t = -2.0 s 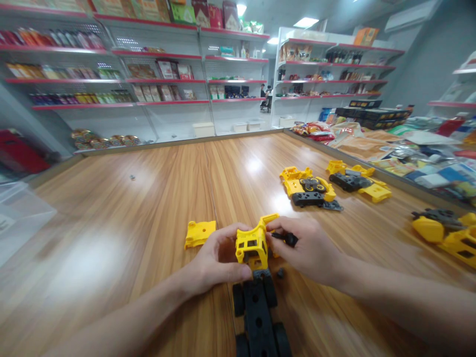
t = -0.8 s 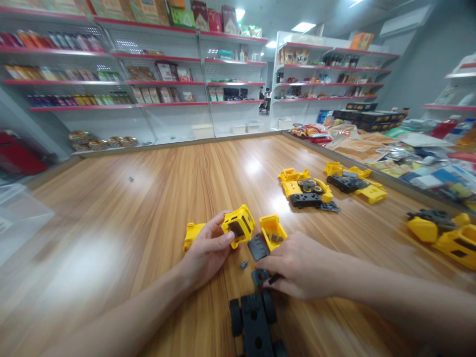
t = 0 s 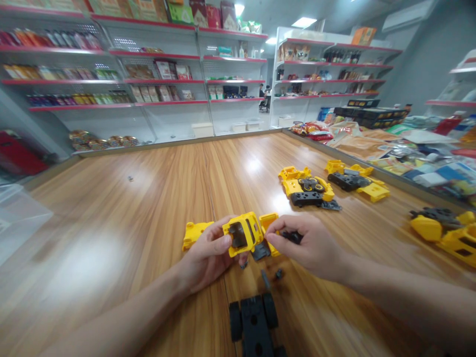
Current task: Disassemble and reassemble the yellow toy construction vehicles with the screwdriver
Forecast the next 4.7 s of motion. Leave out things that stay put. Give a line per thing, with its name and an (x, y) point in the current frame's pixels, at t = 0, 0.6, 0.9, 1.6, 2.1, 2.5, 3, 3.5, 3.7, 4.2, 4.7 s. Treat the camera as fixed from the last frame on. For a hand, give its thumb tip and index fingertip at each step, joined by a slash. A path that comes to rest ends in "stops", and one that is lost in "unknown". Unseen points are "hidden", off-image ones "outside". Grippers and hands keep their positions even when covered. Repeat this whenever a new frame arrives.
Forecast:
yellow toy truck cab: (243, 234) (240, 229) (239, 229) (249, 244) (251, 248) (248, 239) (240, 229) (241, 232) (245, 237) (247, 249) (247, 241)
black screwdriver: (290, 236) (273, 282) (272, 276) (284, 239) (279, 250) (281, 247) (285, 265) (283, 270) (297, 247) (290, 241) (290, 240)
small gray plastic plate: (266, 280) (252, 274) (261, 273) (269, 229) (265, 239) (260, 235) (251, 224) (254, 229) (257, 233) (262, 246) (259, 238)
gray plastic screw: (279, 274) (279, 274) (279, 274) (279, 274) (279, 274) (279, 274) (275, 263) (272, 252) (270, 247) (266, 250) (265, 238)
left hand: (232, 239)/(248, 230) (231, 235)/(243, 226) (230, 235)/(242, 229) (245, 261)/(253, 235) (247, 273)/(256, 240) (239, 250)/(250, 228) (227, 229)/(243, 220) (228, 233)/(242, 222) (232, 239)/(247, 224) (234, 256)/(252, 231) (233, 246)/(249, 228)
right hand: (270, 237)/(269, 243) (268, 285)/(254, 267) (267, 274)/(270, 274) (272, 236)/(287, 249) (270, 252)/(280, 258) (273, 249)/(279, 256) (279, 271)/(276, 266) (283, 274)/(276, 275) (278, 253)/(272, 249) (270, 253)/(266, 248) (274, 244)/(275, 240)

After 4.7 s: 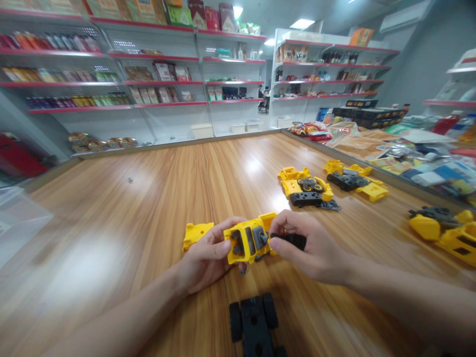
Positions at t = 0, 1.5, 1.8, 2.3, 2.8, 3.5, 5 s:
yellow toy truck cab: (246, 242) (247, 242) (248, 243) (249, 245) (250, 247) (251, 250) (251, 252)
small gray plastic plate: (259, 238) (260, 238) (261, 239) (262, 240) (265, 243) (266, 246) (267, 246)
left hand: (233, 246)/(248, 228) (240, 255)/(249, 232) (241, 256)/(250, 234) (244, 265)/(257, 242) (247, 265)/(260, 248) (247, 269)/(262, 250) (246, 275)/(263, 251)
right hand: (273, 244)/(275, 240) (275, 243)/(272, 242) (274, 240)/(272, 240) (276, 242)/(279, 250) (277, 244)/(285, 253) (276, 245)/(290, 258) (276, 251)/(281, 256)

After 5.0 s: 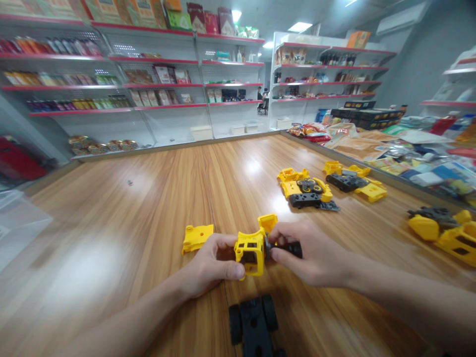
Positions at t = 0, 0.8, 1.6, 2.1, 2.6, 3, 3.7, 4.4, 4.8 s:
black screwdriver: (288, 249) (287, 247) (288, 244) (288, 249) (286, 249) (289, 246) (288, 250) (290, 259) (288, 253)
right hand: (276, 253)/(281, 257) (277, 250)/(285, 259) (274, 251)/(287, 266) (275, 255)/(292, 272) (277, 253)/(280, 259) (273, 251)/(287, 267) (275, 253)/(281, 262) (273, 250)/(284, 267) (279, 255)/(281, 262)

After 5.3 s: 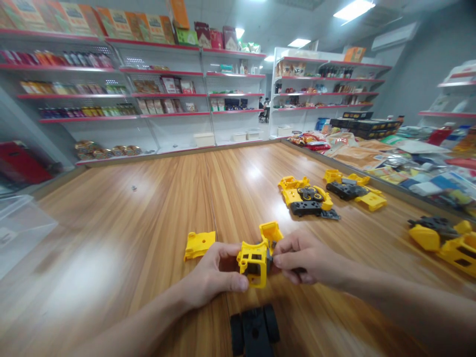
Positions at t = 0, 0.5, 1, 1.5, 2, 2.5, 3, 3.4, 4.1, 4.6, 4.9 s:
yellow toy truck cab: (254, 265) (253, 262) (253, 258) (254, 261) (254, 262) (253, 258) (253, 260) (243, 247) (237, 233) stops
black screwdriver: (295, 269) (291, 256) (289, 255) (289, 256) (287, 255) (285, 256) (285, 256) (281, 262) (274, 268) stops
small gray plastic plate: (269, 261) (268, 259) (267, 253) (269, 257) (269, 259) (267, 253) (267, 255) (256, 246) (248, 229) stops
gray plastic screw: (270, 256) (270, 254) (270, 252) hidden hidden hidden hidden (258, 246) (250, 229) stops
left hand: (249, 288)/(265, 262) (248, 283)/(263, 259) (248, 274)/(263, 257) (249, 276)/(263, 259) (251, 283)/(266, 258) (249, 268)/(262, 256) (250, 274)/(263, 258) (234, 243)/(248, 247) (226, 227)/(242, 230) (228, 225)/(242, 229) (230, 228)/(239, 228)
right hand: (274, 262)/(282, 274) (275, 258)/(287, 273) (277, 259)/(280, 267) (276, 259)/(288, 273) (271, 260)/(282, 272) (274, 261)/(285, 270) (272, 260)/(279, 278) (270, 267)/(274, 277) (267, 273)/(268, 274) (269, 270)/(266, 262) (269, 269)/(270, 266)

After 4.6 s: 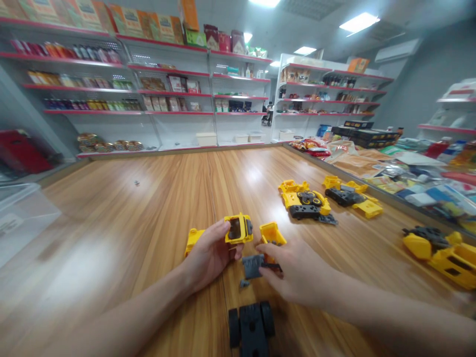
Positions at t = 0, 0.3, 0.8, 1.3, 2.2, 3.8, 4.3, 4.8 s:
yellow toy truck cab: (238, 229) (237, 231) (240, 228) (239, 230) (243, 246) (227, 240) (230, 243) (234, 248)
black screwdriver: (271, 267) (272, 269) hidden hidden (275, 256) (260, 286) stops
large gray plastic plate: (253, 266) (255, 266) (257, 259) (256, 256) (256, 247) (222, 243) (225, 251) (230, 261)
left hand: (229, 222)/(243, 227) (231, 225)/(239, 226) (236, 226)/(235, 230) (233, 224)/(232, 230) (245, 240)/(241, 244) (228, 236)/(228, 231) unknown
right hand: (266, 269)/(263, 261) (266, 267)/(267, 264) (256, 268)/(271, 265) (258, 261)/(266, 257) (263, 260)/(260, 236) (263, 277)/(253, 278) (260, 290)/(253, 294) (266, 285)/(260, 286)

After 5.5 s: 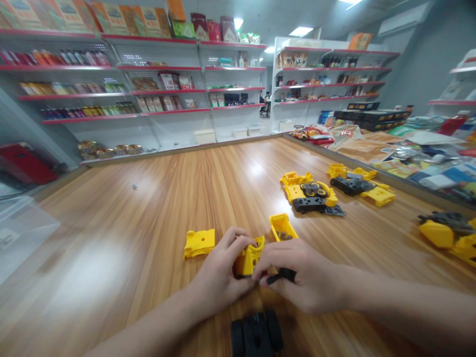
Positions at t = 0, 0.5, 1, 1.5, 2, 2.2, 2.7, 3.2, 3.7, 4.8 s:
black screwdriver: (282, 276) (281, 263) (280, 262) (280, 255) (278, 260) (279, 261) (279, 265) stops
gray plastic screw: hidden (257, 269) (259, 264) (259, 259) (258, 262) (258, 263) stops
left hand: (258, 275)/(260, 254) (262, 273)/(260, 246) (257, 267)/(258, 247) (255, 263)/(253, 251) (257, 266)/(254, 250) (256, 267)/(256, 247) (258, 271)/(264, 257) (257, 272)/(263, 263) stops
right hand: (271, 281)/(260, 284) (266, 271)/(263, 267) (270, 271)/(266, 266) (270, 263)/(268, 264) (270, 266)/(268, 269) (269, 265)/(266, 269) (273, 269)/(269, 275) (274, 268)/(275, 278) (273, 266)/(280, 278) (274, 272)/(271, 270)

